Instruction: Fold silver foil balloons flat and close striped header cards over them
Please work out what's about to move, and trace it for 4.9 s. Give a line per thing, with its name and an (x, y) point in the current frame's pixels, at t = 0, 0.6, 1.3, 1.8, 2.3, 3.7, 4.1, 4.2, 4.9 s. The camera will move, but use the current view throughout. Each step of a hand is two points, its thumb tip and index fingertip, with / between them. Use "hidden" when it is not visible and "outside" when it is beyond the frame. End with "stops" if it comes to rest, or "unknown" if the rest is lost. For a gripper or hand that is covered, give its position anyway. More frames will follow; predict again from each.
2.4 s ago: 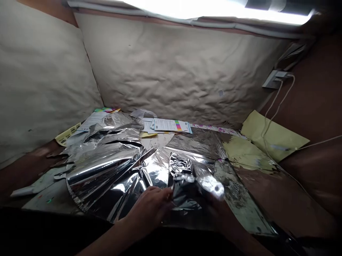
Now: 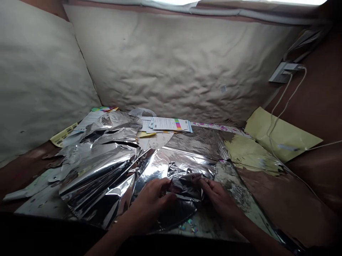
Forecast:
silver foil balloon: (186, 183) (181, 175) (177, 182) (181, 204) (208, 201) (215, 147) (213, 149) (212, 151) (219, 143)
striped header card package: hidden hidden hidden hidden hidden (198, 164) (195, 163) (193, 163) (178, 153)
right hand: (199, 183)/(192, 186) (188, 174)/(196, 183) (179, 182)/(175, 164) (193, 191)/(188, 177) (214, 211)/(205, 197) (219, 148)/(217, 147) (217, 149)/(214, 148) (216, 150)/(213, 149) (220, 144)/(219, 140)

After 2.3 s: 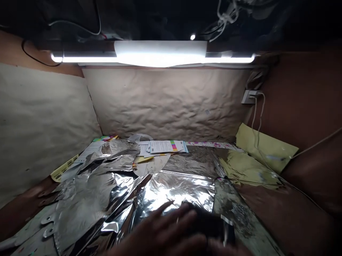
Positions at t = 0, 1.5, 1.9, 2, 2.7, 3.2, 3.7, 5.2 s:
silver foil balloon: (206, 224) (208, 166) (206, 168) (206, 169) (210, 161) (210, 170) (206, 177) hidden
striped header card package: hidden (195, 185) (192, 185) (191, 185) (174, 176) (174, 173) (179, 177) (188, 200)
left hand: (179, 250)/(203, 240) (183, 201)/(183, 168) (182, 200)/(182, 167) (181, 200)/(183, 167) (181, 191)/(180, 161) (180, 189)/(183, 161) (182, 192)/(189, 167) (187, 176)/(187, 172)
right hand: (213, 234)/(203, 220) (212, 166)/(211, 165) (210, 167)/(207, 166) (209, 169)/(206, 168) (211, 162)/(210, 159) (212, 170)/(207, 167) (204, 181)/(196, 175) (195, 180)/(186, 174)

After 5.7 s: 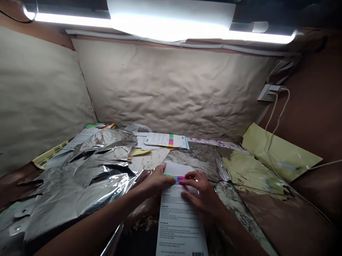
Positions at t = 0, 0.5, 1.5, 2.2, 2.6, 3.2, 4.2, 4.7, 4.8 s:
striped header card package: (181, 215) (179, 226) (180, 236) (172, 239) (174, 234) (158, 227) (149, 218) (147, 221) (146, 222)
left hand: (176, 182)/(177, 174) (170, 187)/(170, 176) (167, 200)/(175, 192) (168, 198)/(175, 198) (165, 198)/(164, 188) (166, 192)/(169, 191) (157, 192)/(156, 192) (159, 187)/(162, 189) (159, 188)/(160, 190)
right hand: (184, 192)/(180, 183) (178, 198)/(175, 196) (178, 198)/(177, 200) (176, 198)/(177, 201) (176, 196)/(175, 188) (178, 188)/(180, 187) (162, 194)/(156, 189) (164, 189)/(160, 187) (164, 193)/(159, 188)

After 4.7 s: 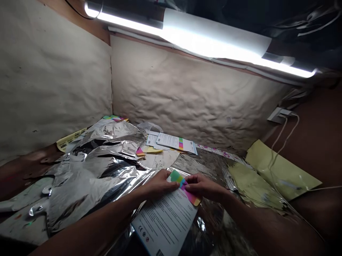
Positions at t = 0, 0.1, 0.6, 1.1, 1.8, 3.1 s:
striped header card package: (168, 215) (167, 216) (165, 217) (167, 212) (178, 207) (183, 208)
right hand: (186, 188)/(179, 186) (183, 192)/(177, 187) (185, 191)/(179, 185) (190, 183)/(180, 183) (189, 184)/(186, 177) (189, 180)/(187, 176)

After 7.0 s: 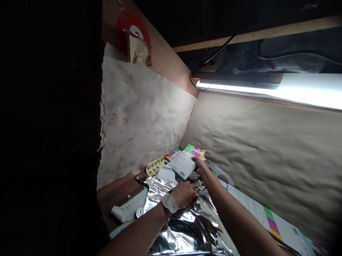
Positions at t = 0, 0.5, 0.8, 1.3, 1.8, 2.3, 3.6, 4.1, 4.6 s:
bunch of striped header cards: (184, 161) (262, 204) outside outside outside outside outside outside outside
white paper strip: (167, 174) (212, 209) (230, 247) (230, 227) (191, 170) (186, 172) stops
right hand: (194, 151)/(193, 152) (278, 201)/(272, 195) outside outside outside outside outside/(304, 249) (324, 252)/(300, 238) outside

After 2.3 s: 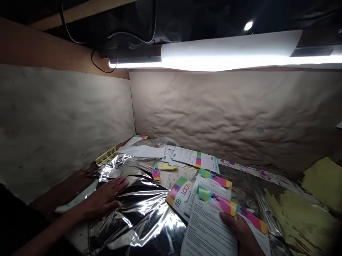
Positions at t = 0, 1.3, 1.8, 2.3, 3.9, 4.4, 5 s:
bunch of striped header cards: (209, 222) (178, 221) (162, 213) (138, 201) stops
striped header card: (136, 141) (136, 141) (136, 141) (136, 141) (136, 141) (136, 141) (155, 127)
left hand: (119, 204)/(128, 183) (177, 187)/(182, 185) (167, 178)/(167, 182) (163, 195)/(166, 181) (148, 172)/(148, 162) (148, 173)/(149, 162) (144, 163)/(146, 157)
right hand: (218, 210)/(216, 206) (184, 180)/(180, 171) (190, 167)/(185, 165) (211, 210)/(213, 198) (148, 142)/(149, 145) (130, 128)/(131, 127) (151, 119)/(151, 109)

